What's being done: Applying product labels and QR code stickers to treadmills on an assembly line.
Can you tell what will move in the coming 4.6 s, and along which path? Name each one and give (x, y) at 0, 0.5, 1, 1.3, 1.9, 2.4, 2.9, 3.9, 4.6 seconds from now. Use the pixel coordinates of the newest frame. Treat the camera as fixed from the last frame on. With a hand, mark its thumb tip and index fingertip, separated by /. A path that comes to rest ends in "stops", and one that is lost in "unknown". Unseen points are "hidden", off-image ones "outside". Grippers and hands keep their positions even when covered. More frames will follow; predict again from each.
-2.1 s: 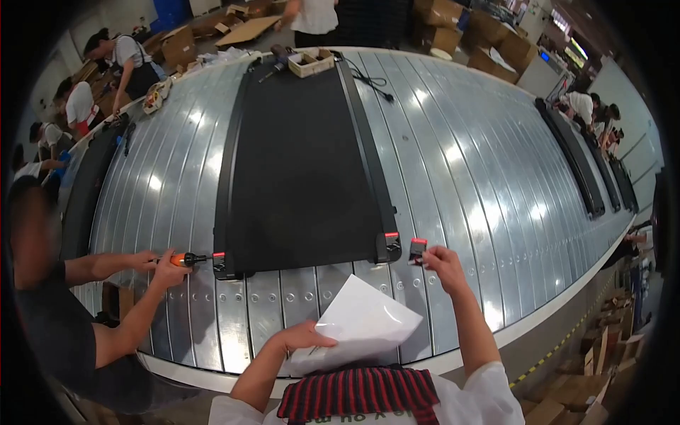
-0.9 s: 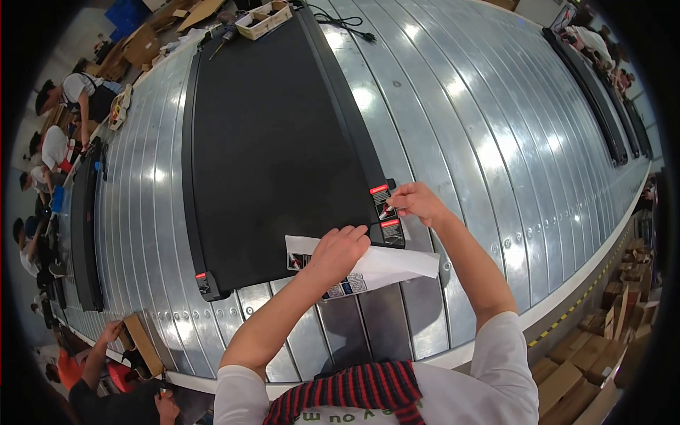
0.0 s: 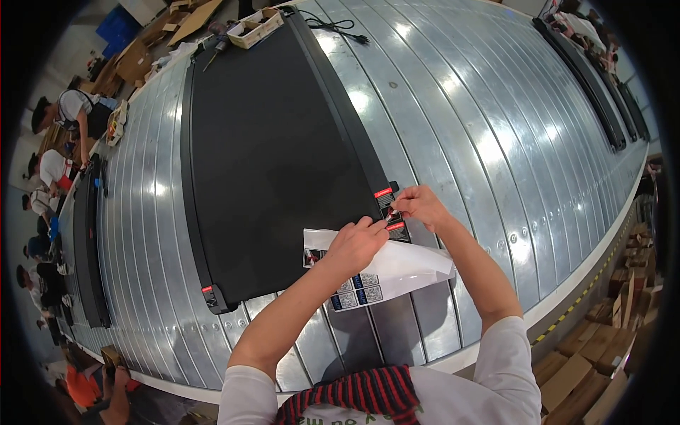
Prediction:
large white QR sticker sheet: (382, 276) (380, 279) (378, 278) (235, 295) (177, 350) (178, 337) (179, 346) (169, 402) (164, 368)
narrow white label backing strip: (382, 255) (385, 256) (366, 277) (241, 329) (195, 369) (213, 371) (205, 375) (183, 407) (187, 389)
red and black warning label: (314, 257) (315, 257) (285, 332) (268, 376) (233, 412) (238, 412) (240, 410) (221, 421) (223, 419)
left hand: (374, 246)/(377, 241) (373, 246)/(377, 240) (350, 274)/(355, 269) (225, 336)/(231, 320) (182, 375)/(186, 358) (202, 374)/(211, 363) (194, 377)/(197, 365) (184, 415)/(185, 404) (182, 397)/(188, 388)
right hand: (394, 205)/(396, 206) (396, 201)/(412, 181) (381, 203)/(402, 189) (382, 242)/(386, 229) (220, 377)/(224, 371) (224, 391)/(219, 378) (215, 383)/(213, 370) (203, 413)/(192, 397) (206, 395)/(200, 390)

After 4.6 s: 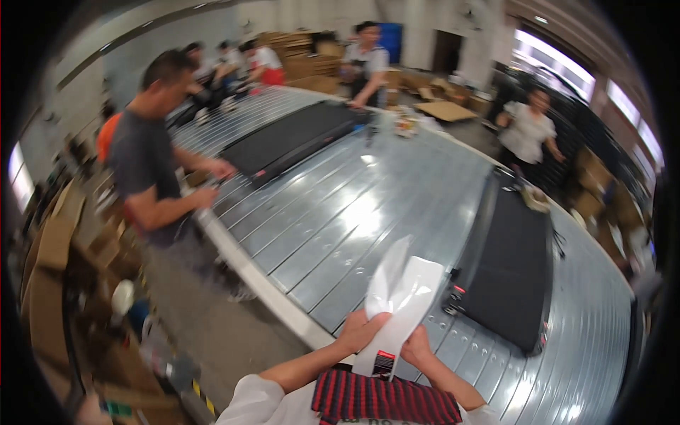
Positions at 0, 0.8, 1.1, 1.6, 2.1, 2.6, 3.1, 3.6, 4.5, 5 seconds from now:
large white QR sticker sheet: (402, 287) (451, 270) (446, 282) (417, 263) (425, 291) (477, 296) (464, 293) (453, 301) (445, 321) (418, 328)
narrow white label backing strip: (402, 317) (420, 286) (422, 289) (399, 315) (407, 334) (462, 338) (426, 296) (413, 308) (390, 297) (357, 308)
red and black warning label: (384, 363) (373, 343) (365, 337) (355, 327) (370, 355) (417, 360) (424, 358) (416, 355) (390, 358) (363, 340)
left hand: (385, 316)/(386, 317) (401, 273)/(423, 288) (405, 281)/(419, 292) (400, 291)/(400, 294) (406, 316)/(406, 318) (449, 321)/(446, 322) (426, 315)/(424, 313) (416, 311)/(417, 303) (389, 325)/(393, 317) (352, 311)/(356, 303)
right hand: (391, 336)/(388, 328) (403, 322)/(419, 305) (378, 323)/(380, 305) (391, 307)/(400, 300) (398, 334)/(404, 327) (466, 338)/(461, 333) (440, 310)/(439, 304) (481, 324)/(477, 325) (404, 335)/(413, 324) (418, 349)/(438, 341)

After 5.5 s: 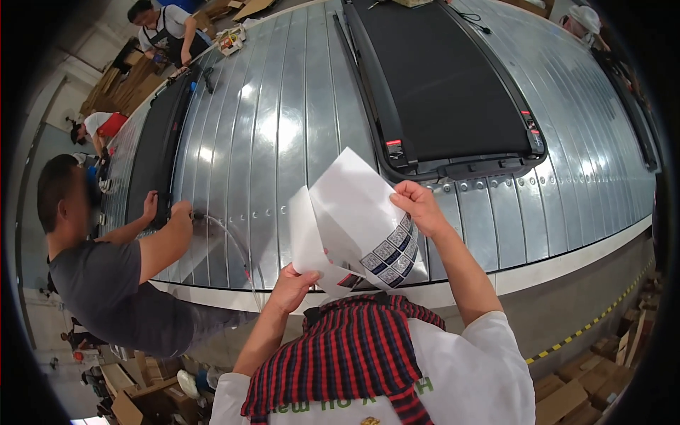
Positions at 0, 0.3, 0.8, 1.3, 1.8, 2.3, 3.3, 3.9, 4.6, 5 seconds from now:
large white QR sticker sheet: (367, 218) (357, 206) (341, 213) (264, 223) (242, 236) (224, 235) (267, 226) (408, 201) (439, 202) (373, 233)
narrow white label backing strip: (313, 244) (321, 244) (307, 245) (251, 257) (240, 262) (226, 252) (250, 249) (381, 206) (418, 207) (377, 218)
QR code sticker: hidden hidden hidden hidden hidden hidden (304, 296) (378, 236) (388, 237) (394, 227)
red and black warning label: (350, 280) (358, 279) (343, 296) (320, 302) hidden hidden (290, 299) (331, 285) (388, 262) hidden
left hand: (317, 274)/(319, 258) (322, 268)/(322, 247) (314, 262)/(313, 243) (290, 274)/(286, 251) (281, 287)/(280, 269) (255, 282)/(260, 264) (261, 267)/(264, 250) (387, 227)/(386, 218) (401, 236)/(403, 232) (362, 232)/(364, 222)
right hand: (393, 197)/(393, 198) (388, 183)/(387, 185) (372, 190)/(372, 189) (315, 277)/(314, 267) (298, 293)/(294, 283) (272, 290)/(271, 283) (298, 269)/(296, 270) (383, 257)/(388, 245) (398, 246)/(393, 237) (414, 232)/(414, 229)

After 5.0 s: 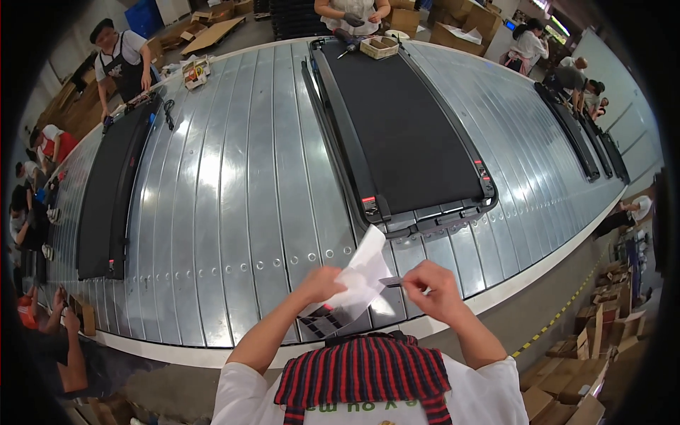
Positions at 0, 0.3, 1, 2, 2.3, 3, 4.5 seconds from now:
large white QR sticker sheet: (353, 285) (329, 306) (350, 256) (350, 246) (354, 244) (352, 245) (163, 338)
narrow white label backing strip: (356, 271) (328, 284) (351, 243) (354, 236) (360, 232) (365, 232) (165, 361)
QR code sticker: (391, 282) (399, 227) (365, 174) (362, 174) (363, 175) (362, 172) (250, 285)
left hand: (344, 285)/(342, 275) (325, 288)/(327, 285) (341, 239)/(346, 237) (346, 229)/(347, 227) (348, 225)/(349, 225) (351, 221)/(351, 221) (182, 368)/(180, 354)
right hand: (409, 284)/(409, 282) (410, 236)/(412, 240) (370, 190)/(372, 193) (369, 191)/(371, 193) (370, 190)/(371, 194) (369, 193)/(371, 186) (205, 336)/(197, 320)

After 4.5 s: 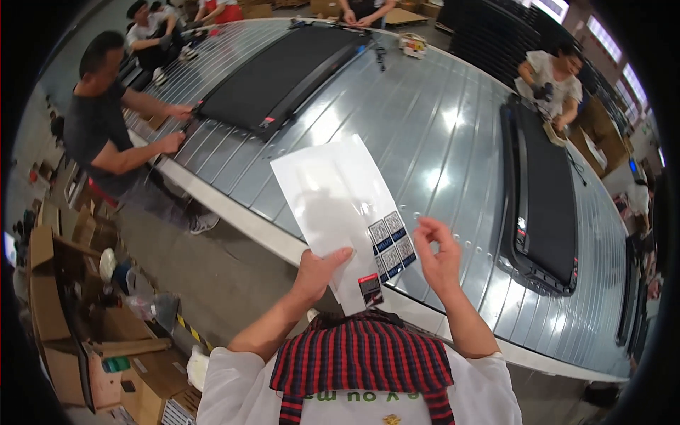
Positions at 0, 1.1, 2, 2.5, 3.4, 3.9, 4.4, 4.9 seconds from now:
large white QR sticker sheet: (351, 212) (253, 158) (248, 126) (242, 121) (241, 95) (275, 50) (276, 75) (255, 89)
narrow white label backing strip: (324, 234) (244, 169) (230, 137) (228, 122) (227, 98) (264, 60) (267, 86) (249, 95)
red and black warning label: (371, 290) (281, 221) (275, 163) (217, 147) (236, 134) (196, 119) (183, 124) (179, 128)
left hand: (351, 252)/(349, 239) (276, 197)/(280, 199) (240, 150)/(245, 151) (226, 144)/(232, 147) (228, 112)/(234, 115) (256, 68)/(276, 72) (236, 120)/(255, 130) (218, 128)/(235, 136)
right hand: (415, 238)/(420, 221) (290, 204)/(289, 202) (287, 156)/(284, 158) (211, 153)/(213, 146) (243, 138)/(242, 135) (200, 129)/(200, 130) (187, 128)/(188, 131) (182, 132)/(184, 132)

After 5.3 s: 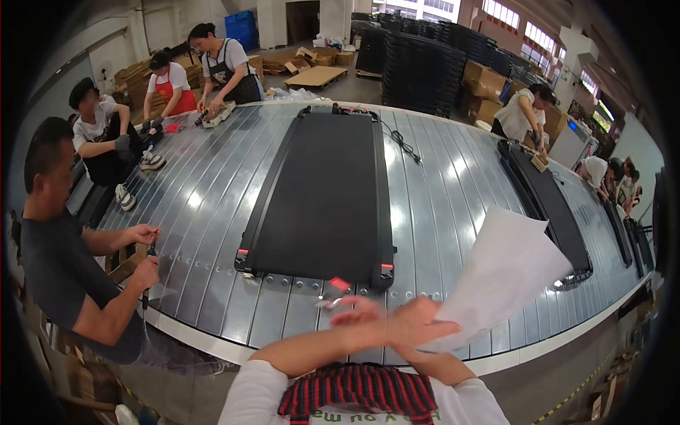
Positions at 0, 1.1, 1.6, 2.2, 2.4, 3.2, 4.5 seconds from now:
large white QR sticker sheet: (505, 282) (354, 315) (363, 297) (363, 300) (362, 298) (367, 301) (351, 251)
narrow white label backing strip: (489, 276) (355, 307) (376, 289) (376, 290) (376, 291) (378, 290) (335, 267)
red and black warning label: (334, 293) (395, 264) (384, 256) stops
left hand: (446, 333)/(445, 322) (340, 300)/(341, 301) (358, 279)/(361, 278) (361, 280)/(362, 280) (360, 281)/(362, 281) (363, 280)/(366, 279) (314, 258)/(318, 257)
right hand: (360, 307)/(339, 305) (402, 264)/(402, 267) (388, 257)/(389, 260) (389, 257)/(389, 260) (389, 258)/(389, 261) (389, 259)/(391, 261) (379, 268)/(393, 269)

